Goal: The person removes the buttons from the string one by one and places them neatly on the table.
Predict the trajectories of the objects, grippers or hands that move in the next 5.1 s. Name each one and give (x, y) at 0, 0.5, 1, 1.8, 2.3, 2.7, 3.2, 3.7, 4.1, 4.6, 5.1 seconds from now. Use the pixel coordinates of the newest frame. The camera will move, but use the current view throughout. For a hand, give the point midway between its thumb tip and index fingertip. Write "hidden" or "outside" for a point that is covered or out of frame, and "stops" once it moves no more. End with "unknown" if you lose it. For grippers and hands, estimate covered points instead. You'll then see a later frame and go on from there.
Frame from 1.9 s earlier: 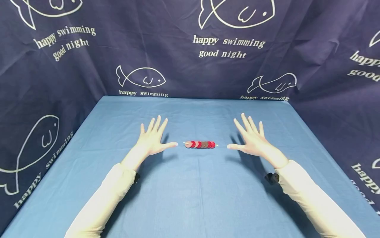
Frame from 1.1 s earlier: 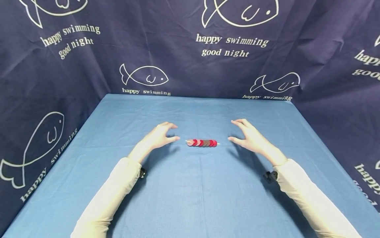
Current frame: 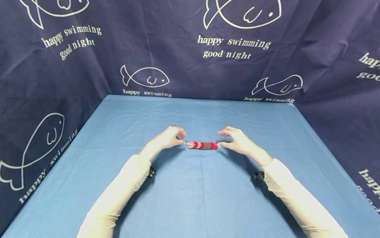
red button: (216, 146) (216, 146) (216, 146) (216, 147) (217, 146) (218, 145) (220, 144) (222, 145) (225, 144) (228, 144) (229, 145)
right hand: (222, 140) (220, 143) (218, 146) (218, 149) (218, 149) (220, 147) (223, 146) (225, 146) (227, 145) (231, 145) (232, 146)

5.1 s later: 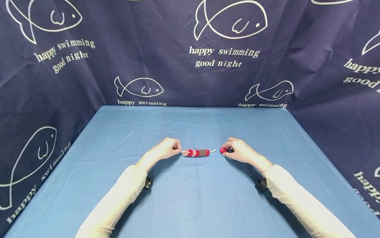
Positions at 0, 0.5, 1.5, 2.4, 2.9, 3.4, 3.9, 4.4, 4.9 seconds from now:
right hand: (226, 152) (227, 152) (226, 149) (217, 148) (212, 150) (209, 151) (207, 153) stops

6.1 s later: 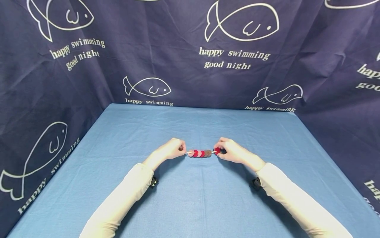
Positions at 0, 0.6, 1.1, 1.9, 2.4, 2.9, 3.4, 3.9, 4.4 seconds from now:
red button: (217, 151) (219, 152) (222, 152) (223, 152) (225, 150) (229, 150) (232, 150) (235, 151) (236, 152)
right hand: (220, 152) (223, 154) (225, 154) (226, 153) (229, 152) (232, 151) (235, 150) (239, 151) (240, 154)

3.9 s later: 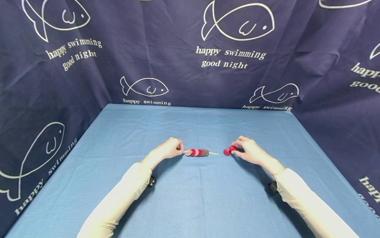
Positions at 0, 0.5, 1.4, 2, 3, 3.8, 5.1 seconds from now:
right hand: (236, 150) (237, 152) (238, 154) (236, 152) (229, 146) (220, 147) (209, 153)

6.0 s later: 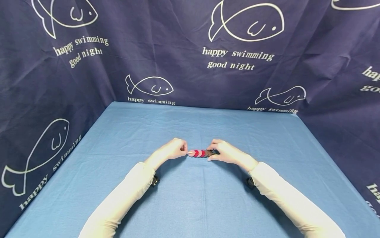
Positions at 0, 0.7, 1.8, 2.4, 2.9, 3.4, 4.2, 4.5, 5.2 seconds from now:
brown button: (210, 153) (210, 153) (212, 152) (215, 151) (217, 151) (218, 151) (222, 152) stops
right hand: (210, 157) (211, 157) (215, 154) (218, 153) (219, 153) (221, 153) (224, 153) stops

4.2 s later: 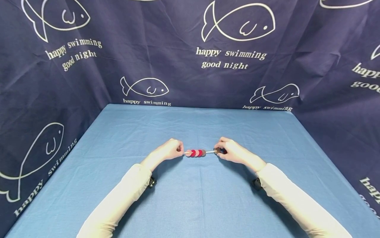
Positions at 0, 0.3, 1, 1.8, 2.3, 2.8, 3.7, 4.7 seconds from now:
brown button: (217, 151) (218, 151) (220, 152) (221, 152) (221, 152) (222, 152) (224, 152) (229, 151)
right hand: (220, 152) (221, 152) (222, 153) (224, 154) (225, 154) (226, 153) (227, 153) (233, 151)

